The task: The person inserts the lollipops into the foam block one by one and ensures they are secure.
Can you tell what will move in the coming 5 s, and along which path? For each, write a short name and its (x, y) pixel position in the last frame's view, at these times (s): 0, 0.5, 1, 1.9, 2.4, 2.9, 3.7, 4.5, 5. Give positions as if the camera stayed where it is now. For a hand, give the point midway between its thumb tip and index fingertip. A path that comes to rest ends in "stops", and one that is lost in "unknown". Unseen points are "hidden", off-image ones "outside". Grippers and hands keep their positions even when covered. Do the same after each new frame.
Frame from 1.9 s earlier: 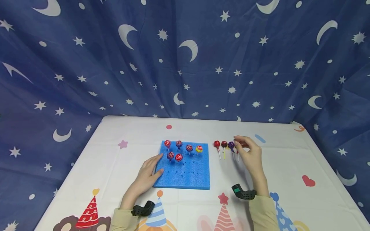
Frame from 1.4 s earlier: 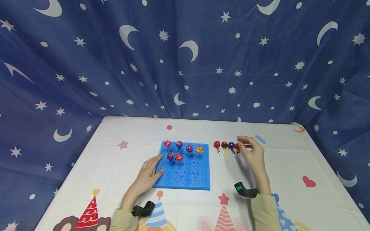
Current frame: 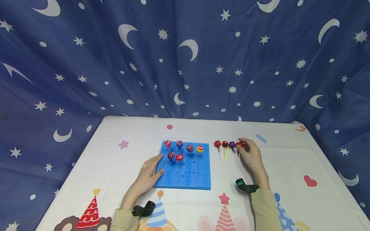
red lollipop with white stick: (239, 146) (239, 146) (239, 147) (236, 148) (232, 148) (227, 147) (219, 147) (210, 147) (204, 150)
right hand: (238, 142) (238, 143) (238, 144) (235, 146) (231, 146) (227, 146) (217, 145) (208, 145) (201, 148)

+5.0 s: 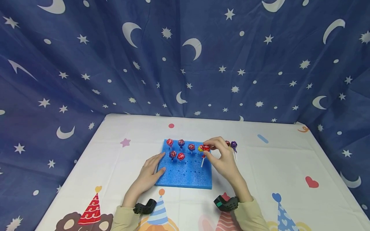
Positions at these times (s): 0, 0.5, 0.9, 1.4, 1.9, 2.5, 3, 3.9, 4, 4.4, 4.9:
red lollipop with white stick: (206, 150) (201, 151) (197, 154) (195, 155) (195, 154) (194, 154) stops
right hand: (203, 148) (198, 151) (194, 154) (192, 155) stops

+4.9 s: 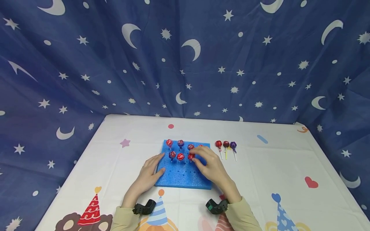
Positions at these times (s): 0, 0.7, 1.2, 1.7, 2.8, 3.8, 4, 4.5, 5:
right hand: (191, 156) (195, 153) (202, 150) (212, 146) (231, 141) (232, 142) stops

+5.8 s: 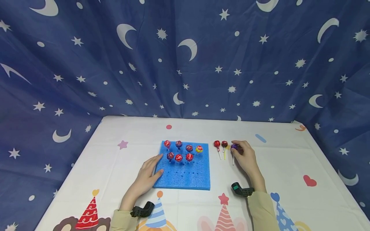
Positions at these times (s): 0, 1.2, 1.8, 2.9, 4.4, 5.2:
purple lollipop with white stick: (235, 148) (228, 146) (222, 145) (208, 148) (171, 163) (169, 164)
right hand: (231, 145) (226, 144) (219, 144) (205, 147) (167, 165) (165, 165)

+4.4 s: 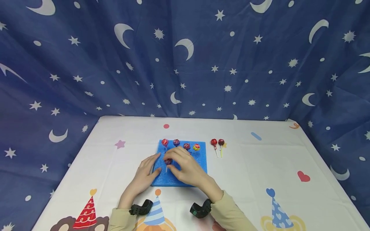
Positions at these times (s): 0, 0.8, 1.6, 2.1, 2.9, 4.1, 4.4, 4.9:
right hand: (165, 163) (163, 163) (162, 167) (162, 167) (163, 165) (195, 155) (206, 149) (216, 143)

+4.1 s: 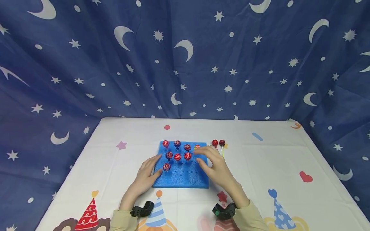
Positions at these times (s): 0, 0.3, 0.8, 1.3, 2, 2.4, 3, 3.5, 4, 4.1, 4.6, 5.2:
dark red lollipop with yellow stick: (222, 144) (222, 144) (222, 144) (222, 144) (222, 143) (222, 143) (223, 143) (225, 143) (225, 142) (225, 142) (222, 144) (211, 149)
right hand: (195, 156) (207, 150) (217, 144) (221, 141) (222, 140) (221, 141) (222, 142) (224, 141) (224, 140) (223, 140) (221, 142) (209, 148)

